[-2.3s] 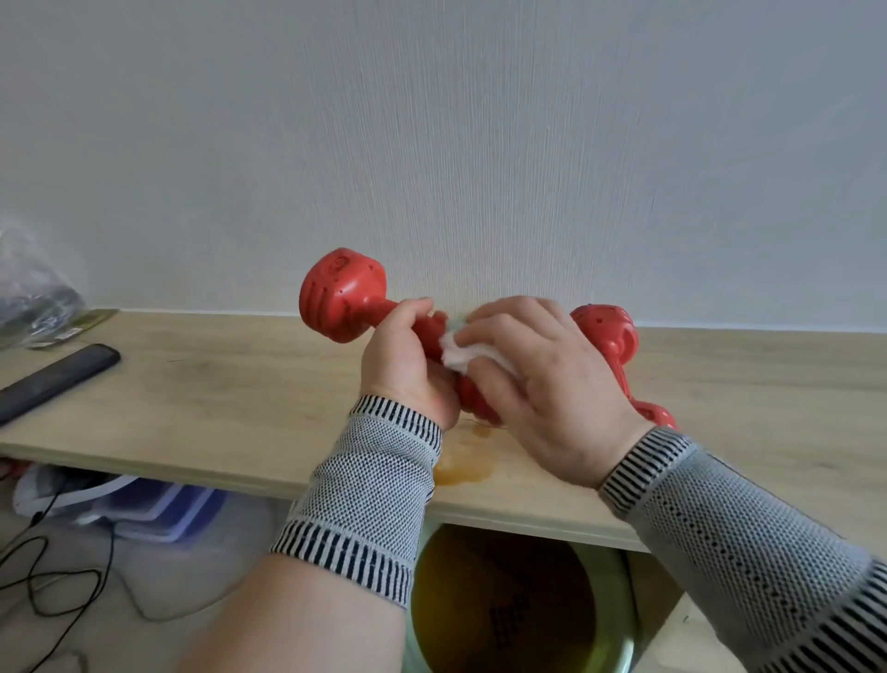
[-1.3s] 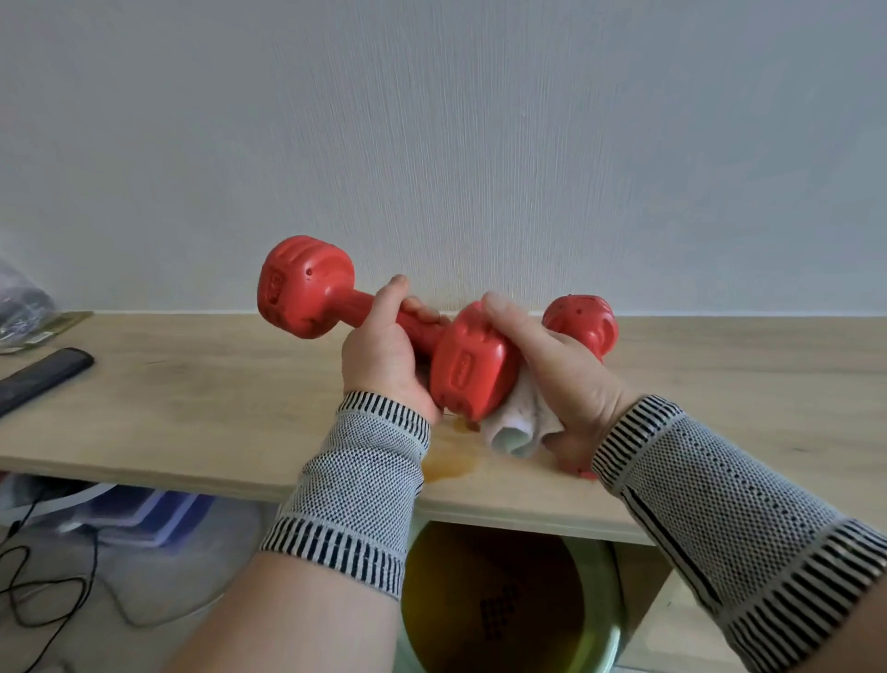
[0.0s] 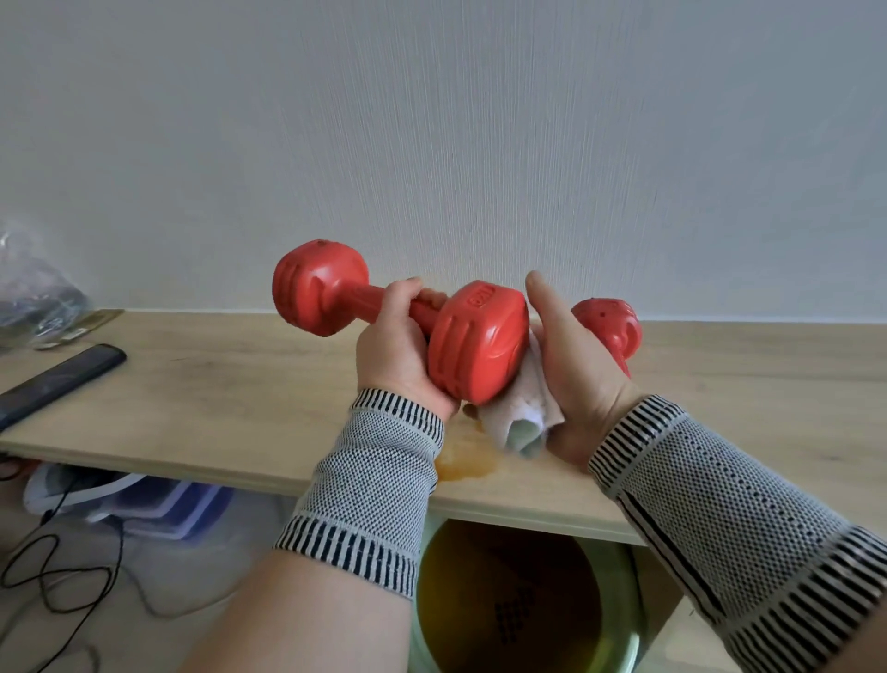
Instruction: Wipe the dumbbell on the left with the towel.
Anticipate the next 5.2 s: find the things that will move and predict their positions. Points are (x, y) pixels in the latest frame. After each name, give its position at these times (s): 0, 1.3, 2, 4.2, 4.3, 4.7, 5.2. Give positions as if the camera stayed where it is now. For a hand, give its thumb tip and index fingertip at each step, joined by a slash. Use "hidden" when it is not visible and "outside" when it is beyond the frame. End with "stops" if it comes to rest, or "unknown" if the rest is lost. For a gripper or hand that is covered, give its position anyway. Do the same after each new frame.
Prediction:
red dumbbell: (392, 311) (410, 318) (360, 324) (400, 302) (401, 293) (401, 306) (418, 310)
small white towel: (524, 405) (528, 384) (520, 298) hidden (524, 406) (476, 354) (541, 409)
left hand: (432, 278)/(432, 303) (450, 275)/(456, 299) (387, 289)/(396, 301) (432, 286)/(445, 300) (435, 262)/(446, 294) (436, 273)/(445, 309) (461, 280)/(449, 299)
right hand: (522, 274)/(453, 350) (504, 272)/(478, 303) (525, 257)/(510, 259) unknown

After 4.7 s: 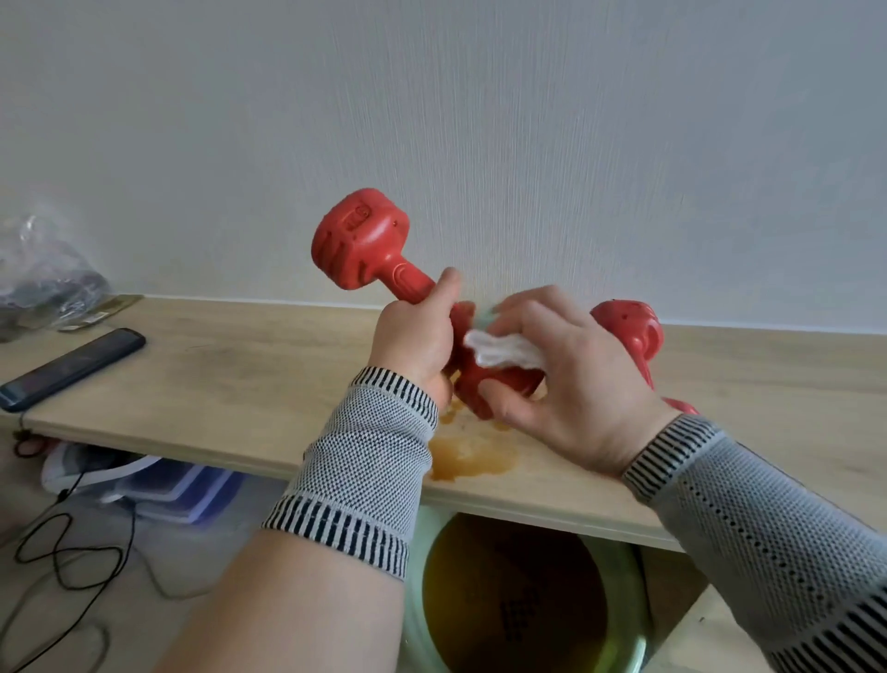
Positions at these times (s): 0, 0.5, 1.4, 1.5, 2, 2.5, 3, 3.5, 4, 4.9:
red dumbbell: (427, 300) (446, 304) (430, 310) (437, 309) (431, 285) (431, 308) (413, 290) (425, 314) (446, 305) (476, 364)
small white towel: (504, 350) (568, 407) (483, 364) (509, 350) (546, 398) (496, 339) (549, 401) (537, 292) (566, 297) (506, 342)
left hand: (464, 267)/(471, 304) (489, 276)/(477, 294) (470, 269)/(468, 307) (483, 262)/(477, 309) (443, 236)/(459, 291) (487, 273)/(476, 319) (458, 267)/(468, 286) (470, 276)/(499, 294) (484, 278)/(501, 290) (498, 356)/(514, 359)
right hand: (477, 380)/(483, 334) (516, 296)/(504, 322) (464, 356)/(467, 363) (495, 310)/(498, 351) (481, 327)/(496, 308) (478, 326)/(477, 341) (545, 254)/(456, 319) (466, 343)/(530, 257) (491, 292)/(509, 267) (493, 342)/(473, 324)

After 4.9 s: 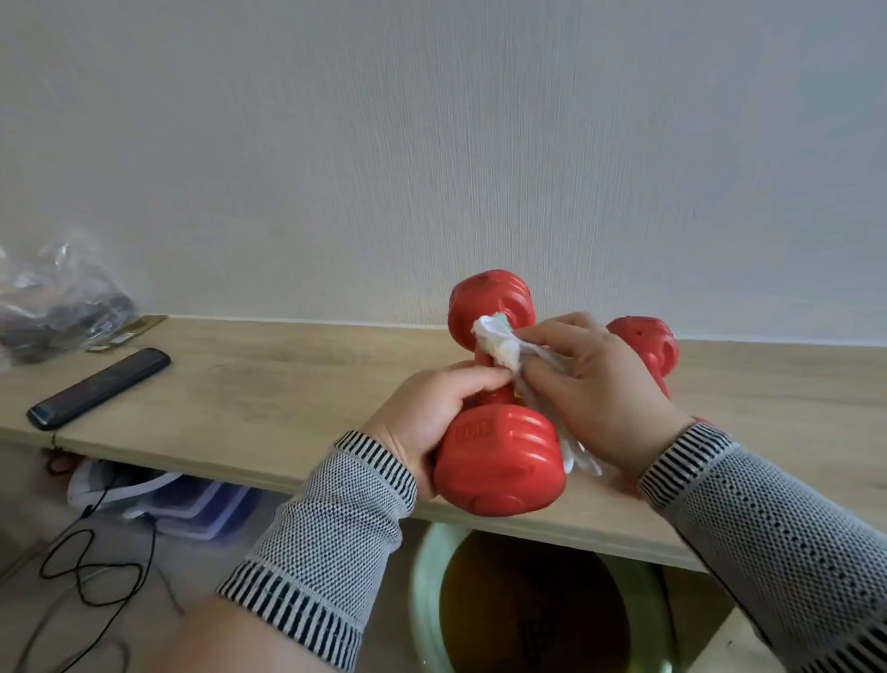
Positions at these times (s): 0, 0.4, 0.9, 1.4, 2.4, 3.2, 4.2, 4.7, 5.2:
red dumbbell: (495, 383) (490, 378) (515, 424) (533, 423) (539, 434) (543, 425) (542, 426) (527, 410) (523, 414)
small white towel: (524, 361) (509, 335) (527, 341) (534, 334) (536, 346) (568, 344) (540, 332) (562, 347) (543, 332)
left hand: (516, 375)/(531, 377) (514, 364)/(528, 365) (529, 374)/(537, 403) (547, 374)/(554, 405) (563, 397)/(571, 414) (567, 384)/(570, 401) (557, 394)/(574, 402) (543, 361)/(555, 371) (526, 349)/(550, 372)
right hand: (511, 361)/(491, 344) (496, 345)/(479, 340) (517, 346)/(515, 330) (532, 340)/(517, 330) (533, 351)/(535, 341) (554, 335)/(567, 335) (525, 334)/(544, 333) (551, 329)/(570, 330) (517, 328)/(542, 326)

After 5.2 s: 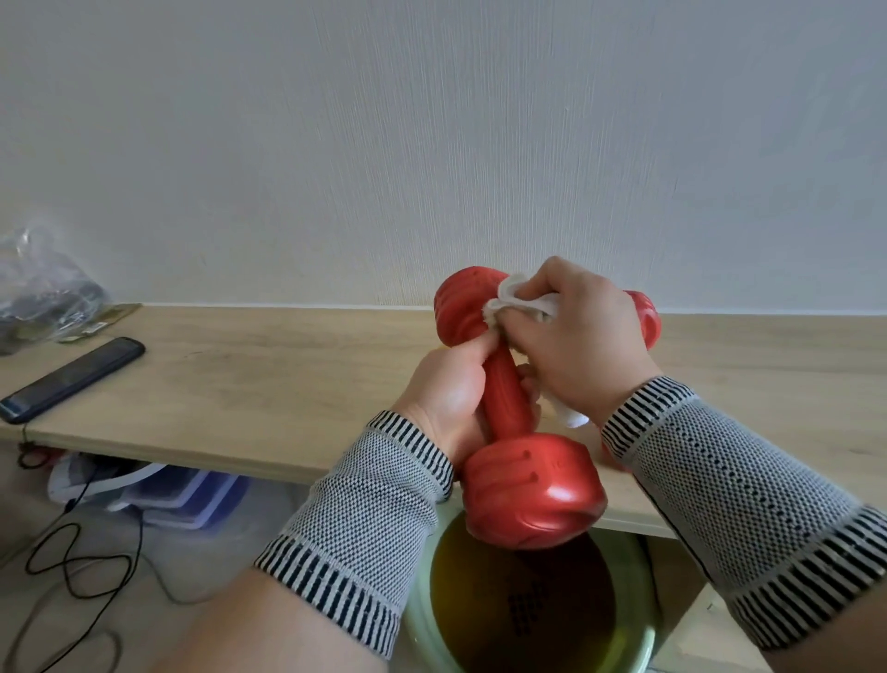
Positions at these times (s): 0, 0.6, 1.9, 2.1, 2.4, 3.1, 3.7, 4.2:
red dumbbell: (503, 390) (501, 395) (499, 393) (498, 389) (493, 385) (482, 388) stops
small white towel: (521, 305) (549, 336) (540, 341) (544, 337) (544, 318) (509, 281) (562, 271) (514, 283)
left hand: (505, 325)/(529, 347) (493, 335)/(525, 358) (486, 337)/(524, 349) (494, 331)/(525, 355) (497, 315)/(518, 342) (485, 314)/(510, 335) (478, 311)/(498, 334) (483, 313)/(504, 340)
right hand: (494, 303)/(520, 300) (525, 320)/(544, 315) (509, 322)/(532, 316) (526, 329)/(543, 322) (536, 304)/(522, 294) (514, 295)/(489, 263) (574, 247)/(549, 232) (531, 299)/(497, 258)

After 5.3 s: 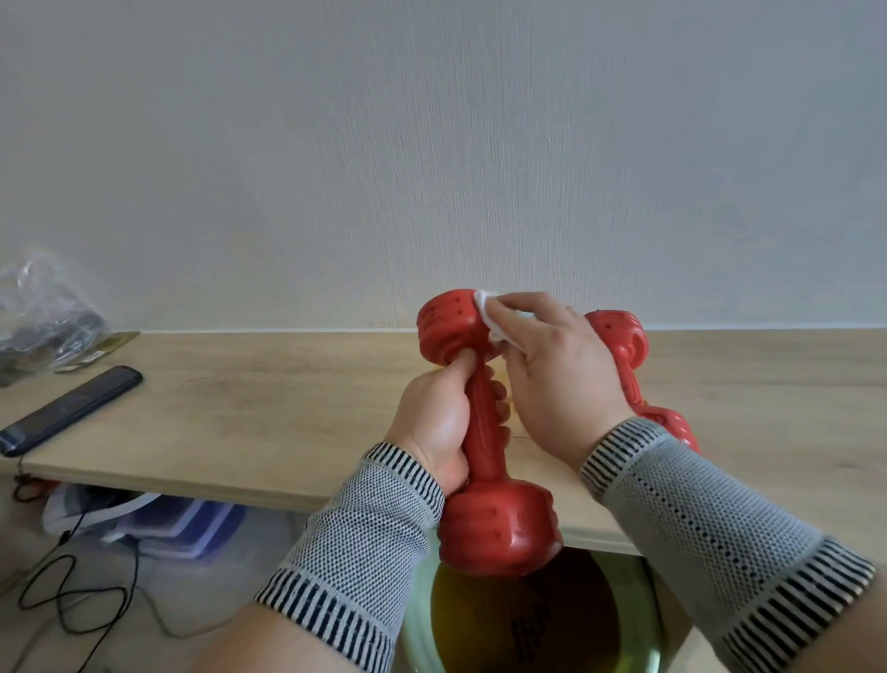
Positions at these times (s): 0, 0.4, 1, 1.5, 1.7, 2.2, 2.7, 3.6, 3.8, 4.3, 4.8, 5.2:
red dumbbell: (480, 419) (477, 420) (486, 408) (485, 402) (483, 406) (480, 400) (484, 393) (484, 398) (487, 398) (490, 399) (495, 409) (488, 398)
small white towel: (493, 319) (485, 317) (523, 312) (526, 310) (490, 300) (505, 296) (528, 294) (526, 292) (512, 296) (497, 307) (507, 308) (550, 306)
left hand: (478, 344)/(509, 364) (484, 347)/(503, 371) (482, 336)/(508, 355) (478, 332)/(506, 349) (484, 343)/(506, 362) (470, 326)/(502, 339) (475, 323)/(506, 335) (476, 330)/(507, 342) (482, 335)/(511, 341) (485, 332)/(515, 335) (495, 332)/(510, 346) (487, 327)/(496, 340)
right hand: (518, 336)/(482, 299) (516, 334)/(475, 301) (522, 320)/(503, 297) (524, 314)/(505, 294) (513, 313)/(479, 283) (513, 308)/(487, 277) (527, 295)/(504, 273) (523, 296)/(503, 276) (513, 302)/(484, 274) (506, 319)/(480, 291) (513, 316)/(487, 291) (543, 300)/(528, 287)

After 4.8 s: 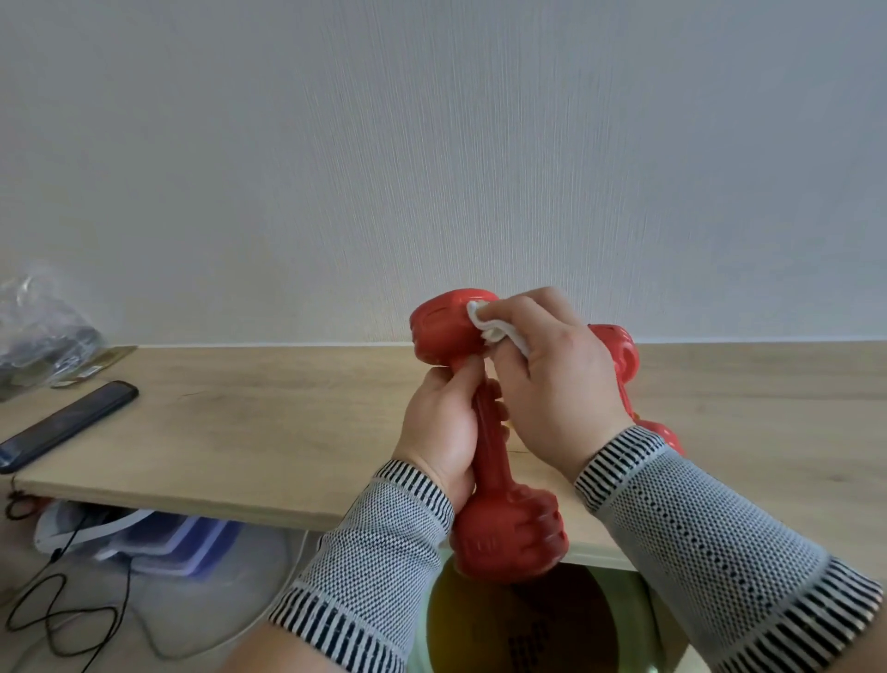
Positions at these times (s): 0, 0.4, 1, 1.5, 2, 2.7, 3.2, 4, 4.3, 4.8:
small white towel: (495, 326) (538, 324) (487, 318) (520, 323) (501, 317) (512, 320) (497, 317) (529, 329) (492, 314) (525, 317)
left hand: (485, 349)/(499, 363) (476, 344)/(486, 356) (485, 346)/(498, 356) (477, 349)/(502, 356) (480, 349)/(509, 354) (479, 348)/(507, 353) (466, 341)/(490, 346) (482, 349)/(509, 359) (491, 351)/(517, 359) (491, 349)/(508, 357)
right hand: (501, 334)/(475, 309) (530, 318)/(516, 305) (506, 325)/(473, 300) (523, 329)/(498, 306) (504, 333)/(483, 302) (511, 331)/(492, 303) (504, 330)/(479, 296) (529, 339)/(507, 311) (510, 335)/(477, 291) (528, 330)/(509, 283)

